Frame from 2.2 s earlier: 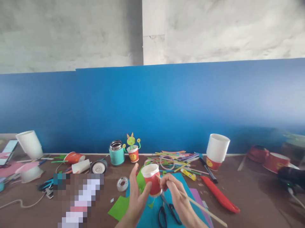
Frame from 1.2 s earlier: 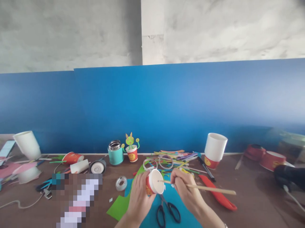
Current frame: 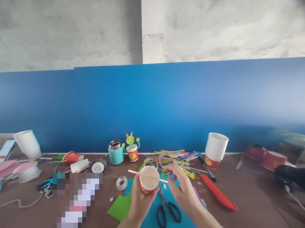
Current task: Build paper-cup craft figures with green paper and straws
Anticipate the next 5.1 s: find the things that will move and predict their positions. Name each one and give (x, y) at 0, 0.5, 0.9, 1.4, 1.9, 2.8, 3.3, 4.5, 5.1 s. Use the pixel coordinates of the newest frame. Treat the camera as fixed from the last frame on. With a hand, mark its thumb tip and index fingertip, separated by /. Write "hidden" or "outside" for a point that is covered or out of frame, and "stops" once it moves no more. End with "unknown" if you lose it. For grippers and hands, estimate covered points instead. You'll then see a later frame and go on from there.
red paper cup with white rim: (149, 181) (139, 175) (156, 186) (160, 192) (148, 179) (147, 182) (148, 180) stops
wooden stick: (148, 177) (183, 171) (166, 171) (163, 175) (171, 178) (187, 201) (170, 214) (169, 217) (170, 217)
left hand: (154, 187)/(144, 173) (148, 178)/(137, 168) (154, 192)/(152, 175) (159, 194)/(157, 180) (153, 185)/(143, 169) (148, 180)/(145, 169) (152, 185)/(145, 169) stops
right hand: (168, 179)/(161, 171) (187, 178)/(191, 184) (163, 183)/(170, 189) (168, 189)/(170, 191) (174, 177)/(176, 184) (161, 188)/(158, 192) (160, 195)/(162, 205) (160, 195)/(159, 207) (162, 196)/(158, 205)

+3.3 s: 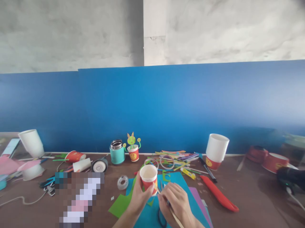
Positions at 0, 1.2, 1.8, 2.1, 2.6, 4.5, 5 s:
wooden stick: (171, 211) (170, 214) (171, 214) (171, 214) (171, 210) hidden (187, 180)
black-handled scissors: (163, 210) (163, 210) (163, 210) (163, 210) (163, 210) (163, 191) (163, 196)
right hand: (161, 193)/(163, 204) (161, 194)/(160, 206) (163, 195)/(159, 204) (163, 195)/(160, 204) (164, 192)/(163, 204) (172, 189)/(159, 181) (171, 190)/(158, 181)

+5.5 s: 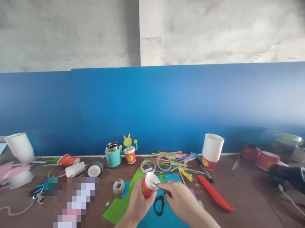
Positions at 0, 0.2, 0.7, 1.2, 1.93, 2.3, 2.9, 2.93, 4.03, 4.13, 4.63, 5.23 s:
red paper cup with white rim: (150, 186) (142, 177) (144, 177) (147, 181) (148, 182) (150, 183) (150, 184) (151, 184) (143, 182) (144, 182) (149, 182) (148, 184)
wooden stick: (183, 181) (183, 181) (181, 180) (162, 190) (162, 192) (162, 192) hidden hidden (176, 169) (184, 169) (165, 179) (165, 182)
black-handled scissors: (161, 196) (166, 193) (164, 204) stops
left hand: (154, 189)/(148, 175) (148, 181)/(139, 169) (150, 184)/(141, 171) (153, 189)/(146, 173) (154, 192)/(146, 173) (154, 192)/(147, 172) (156, 193)/(149, 173) (157, 194)/(151, 174) (146, 182)/(144, 179) unknown
right hand: (170, 192)/(157, 186) (175, 191)/(163, 184) (192, 188)/(185, 179) (168, 189)/(171, 204) (166, 189)/(166, 204) (166, 191)/(167, 207) unknown

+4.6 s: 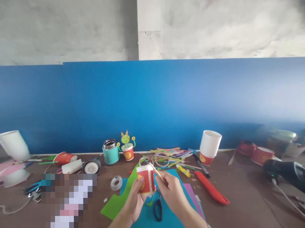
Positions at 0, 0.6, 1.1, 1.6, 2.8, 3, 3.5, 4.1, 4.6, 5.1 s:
red paper cup with white rim: (146, 179) (146, 181) (149, 188) (151, 194) (149, 190) (149, 190) (149, 190) (150, 190) (150, 189) (145, 177)
wooden stick: (162, 178) (162, 180) (165, 176) (168, 183) (172, 192) (172, 194) (172, 192) (172, 189) (168, 181) (184, 171)
left hand: (144, 176)/(149, 176) (148, 180)/(148, 171) (145, 179)/(153, 186) (147, 180)/(157, 195) (145, 180)/(154, 189) (146, 180)/(154, 188) (146, 180)/(155, 188) (146, 181)/(155, 189) (149, 192)/(155, 188) (145, 180)/(142, 168)
right hand: (156, 175)/(151, 174) (155, 176)/(150, 180) (157, 184)/(155, 175) (161, 195)/(161, 199) (157, 188)/(155, 189) (157, 188)/(152, 189) (156, 190)/(155, 193) (155, 189)/(156, 193) (157, 189)/(154, 192) (183, 155)/(181, 168)

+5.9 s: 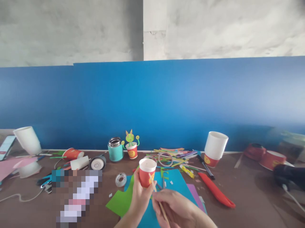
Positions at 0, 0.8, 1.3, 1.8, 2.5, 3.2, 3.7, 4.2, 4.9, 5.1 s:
red paper cup with white rim: (147, 173) (147, 175) (145, 174) (152, 176) (160, 184) (138, 172) (146, 176) stops
wooden stick: (161, 205) (162, 206) (163, 206) (154, 178) (161, 180) (174, 165) (162, 170) (162, 169) (165, 170) (162, 171)
left hand: (154, 180)/(144, 168) (157, 184)/(144, 166) (154, 181)/(143, 168) (159, 185)/(150, 169) (163, 198)/(161, 178) (143, 170)/(142, 166) (151, 176)/(153, 172) (154, 181)/(153, 172) (154, 182)/(152, 174) (155, 182)/(154, 175)
right hand: (153, 196)/(158, 214) (152, 191)/(153, 210) (153, 197)/(152, 217) (152, 199)/(153, 213) (163, 160)/(162, 167) (176, 158)/(177, 163) (155, 172)/(155, 175) (156, 172)/(158, 178) stops

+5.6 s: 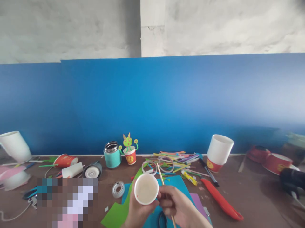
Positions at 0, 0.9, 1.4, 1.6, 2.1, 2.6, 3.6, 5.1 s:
red paper cup with white rim: (146, 190) (147, 187) (149, 191) (151, 193) (151, 191) (155, 196) (156, 189) (157, 190)
wooden stick: (166, 195) (167, 182) (172, 194) (173, 196) (175, 192) (175, 194) (160, 208) (183, 187)
left hand: (157, 201)/(148, 183) (157, 198)/(148, 178) (158, 201)/(147, 180) (160, 204)/(149, 182) (161, 205)/(157, 187) (164, 211)/(158, 188) (154, 192)/(150, 178) (159, 199)/(157, 181)
right hand: (157, 188)/(161, 196) (159, 187)/(160, 193) (160, 191)/(161, 192) (163, 191)/(166, 195) (161, 191)/(164, 192) (163, 197)/(166, 196) (159, 215)/(150, 205) (167, 188)/(168, 200)

